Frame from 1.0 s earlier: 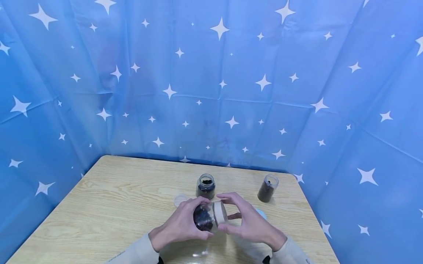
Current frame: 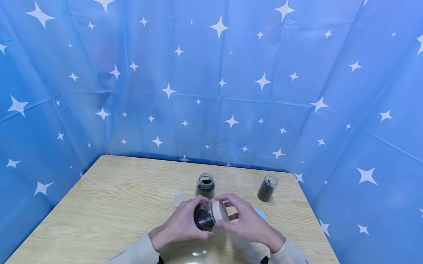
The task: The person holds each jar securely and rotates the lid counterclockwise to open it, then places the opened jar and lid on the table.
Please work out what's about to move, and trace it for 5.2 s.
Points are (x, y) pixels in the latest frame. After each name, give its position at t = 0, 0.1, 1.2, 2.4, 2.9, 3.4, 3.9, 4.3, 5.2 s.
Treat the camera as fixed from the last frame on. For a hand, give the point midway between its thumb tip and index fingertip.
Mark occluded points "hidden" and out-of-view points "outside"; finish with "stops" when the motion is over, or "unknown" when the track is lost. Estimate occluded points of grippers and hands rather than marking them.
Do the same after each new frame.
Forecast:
right hand: (220, 211) (220, 214) (222, 217) (221, 207) (221, 208) (221, 212) (223, 219) (223, 219) (222, 215)

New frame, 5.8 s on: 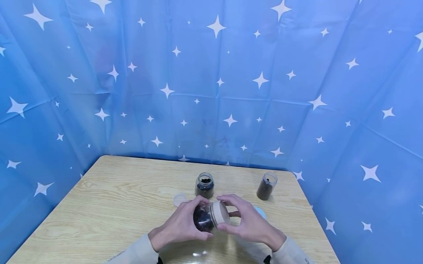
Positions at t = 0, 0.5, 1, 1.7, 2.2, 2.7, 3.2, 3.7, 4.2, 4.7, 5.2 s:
beige screw lid: (221, 214) (221, 214) (222, 216) (223, 215) (229, 207) (234, 201) (236, 201) (233, 205) (233, 208) stops
right hand: (221, 212) (222, 212) (224, 217) (227, 217) (232, 209) (238, 200) (237, 201) (236, 206) (236, 209) stops

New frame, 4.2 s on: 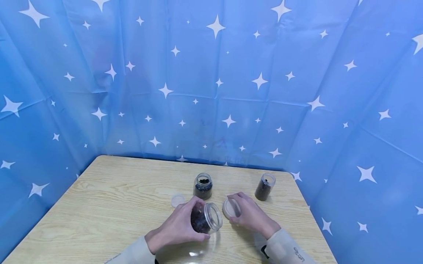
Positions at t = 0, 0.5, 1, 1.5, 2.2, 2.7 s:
clear jar of dark tea leaves: (206, 218) (205, 218) (204, 218) (201, 217) (199, 216) (197, 216)
left hand: (213, 222) (213, 222) (212, 222) (209, 219) (207, 218) (205, 218)

